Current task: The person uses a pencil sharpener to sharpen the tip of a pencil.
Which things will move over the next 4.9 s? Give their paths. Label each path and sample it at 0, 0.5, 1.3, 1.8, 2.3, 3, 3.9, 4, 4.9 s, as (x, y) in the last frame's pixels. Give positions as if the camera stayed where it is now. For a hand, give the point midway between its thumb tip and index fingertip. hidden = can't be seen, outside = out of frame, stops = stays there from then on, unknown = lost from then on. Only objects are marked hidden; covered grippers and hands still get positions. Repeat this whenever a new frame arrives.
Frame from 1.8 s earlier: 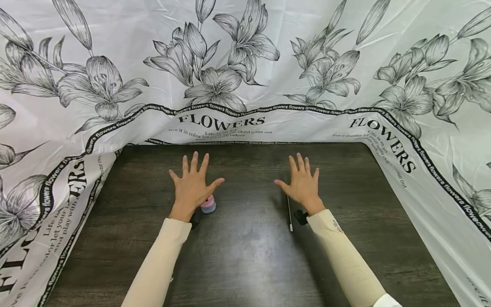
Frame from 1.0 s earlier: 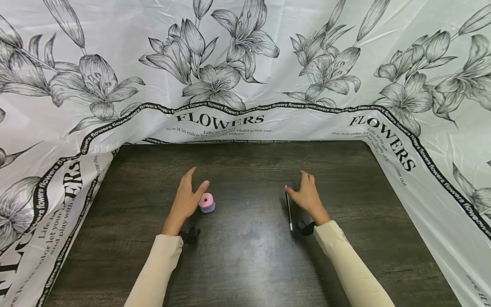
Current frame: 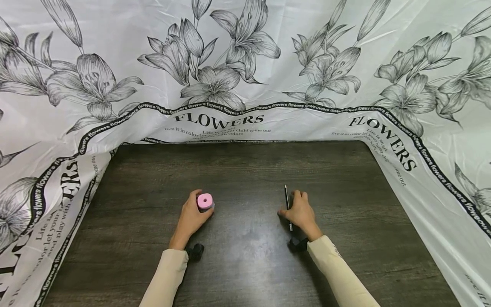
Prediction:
lavender and pink pencil sharpener: (206, 203) (206, 203) (205, 198) (210, 195) (224, 197) (233, 204) (236, 205) (235, 205) (227, 211)
black pencil: (288, 208) (287, 208) (287, 195) (280, 192) (265, 196) (257, 204) stops
left hand: (201, 200) (203, 204) (201, 199) (207, 196) (219, 197) (231, 203) (233, 206) (233, 206) (226, 211)
right hand: (280, 203) (283, 208) (285, 200) (279, 195) (267, 199) (256, 205) (253, 205) stops

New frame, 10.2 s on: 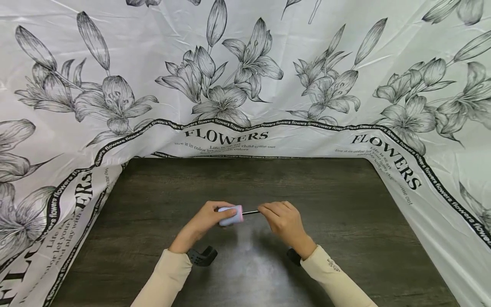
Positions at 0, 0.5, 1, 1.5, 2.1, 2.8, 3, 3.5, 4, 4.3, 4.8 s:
lavender and pink pencil sharpener: (231, 216) (234, 214) (237, 219) (232, 216) (231, 221) (244, 217) (239, 214) (235, 215) (234, 220) (239, 220) (242, 219)
black pencil: (257, 211) (259, 216) (261, 219) (257, 214) (254, 218) (264, 219) (261, 213) (258, 210) (258, 217) (264, 219) (266, 219)
left hand: (231, 211) (237, 215) (240, 220) (235, 216) (232, 216) (244, 221) (240, 214) (237, 212) (237, 218) (243, 218) (245, 219)
right hand: (254, 210) (255, 215) (257, 221) (253, 214) (252, 217) (258, 219) (254, 215) (256, 208) (253, 215) (256, 220) (258, 222)

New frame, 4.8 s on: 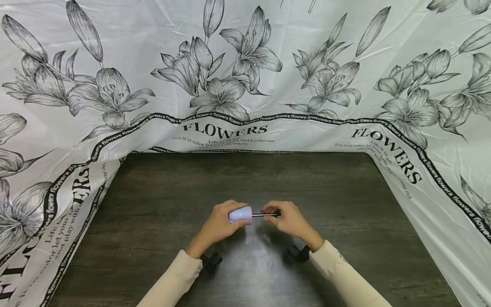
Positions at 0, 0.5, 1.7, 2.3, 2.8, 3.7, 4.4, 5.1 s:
lavender and pink pencil sharpener: (240, 215) (235, 213) (239, 216) (235, 216) (232, 218) (239, 211) (231, 209) (237, 209)
black pencil: (265, 214) (259, 210) (263, 215) (259, 213) (257, 213) (264, 210) (255, 207) (261, 212)
left hand: (243, 214) (236, 209) (243, 218) (235, 215) (233, 214) (241, 213) (232, 206) (241, 210)
right hand: (256, 218) (256, 209) (257, 219) (254, 215) (253, 212) (254, 213) (253, 207) (253, 214)

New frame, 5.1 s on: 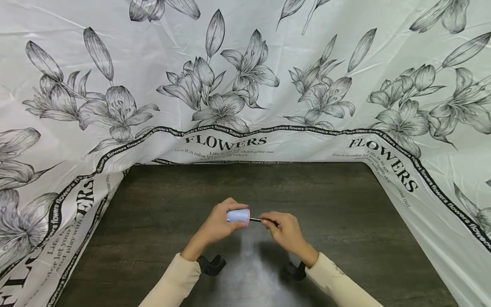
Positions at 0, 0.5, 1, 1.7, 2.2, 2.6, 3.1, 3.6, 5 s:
lavender and pink pencil sharpener: (238, 217) (243, 223) (235, 218) (233, 224) (239, 225) (236, 223) (236, 218) (232, 228) (247, 226)
black pencil: (262, 220) (264, 222) (259, 218) (256, 219) (262, 227) (261, 222) (260, 217) (256, 222) (272, 233)
left hand: (242, 218) (246, 225) (239, 215) (235, 220) (241, 226) (239, 223) (238, 217) (233, 224) (246, 229)
right hand: (254, 222) (257, 223) (256, 217) (252, 219) (255, 226) (253, 227) (255, 217) (255, 222) (261, 233)

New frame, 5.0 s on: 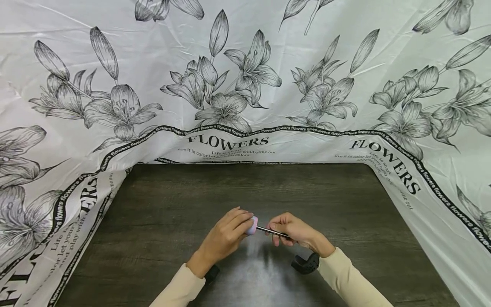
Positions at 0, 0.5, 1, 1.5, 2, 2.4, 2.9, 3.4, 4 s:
lavender and pink pencil sharpener: (249, 225) (239, 219) (235, 228) (238, 221) (240, 221) (234, 226) (239, 222) (242, 226) (232, 230)
black pencil: (273, 232) (263, 217) (260, 222) (265, 221) (265, 221) (258, 222) (262, 225) (265, 226) (257, 224)
left hand: (247, 228) (241, 221) (238, 223) (243, 224) (243, 223) (238, 222) (243, 224) (244, 228) (235, 225)
right hand: (262, 232) (260, 218) (259, 221) (258, 225) (258, 224) (255, 220) (255, 228) (257, 227) (254, 221)

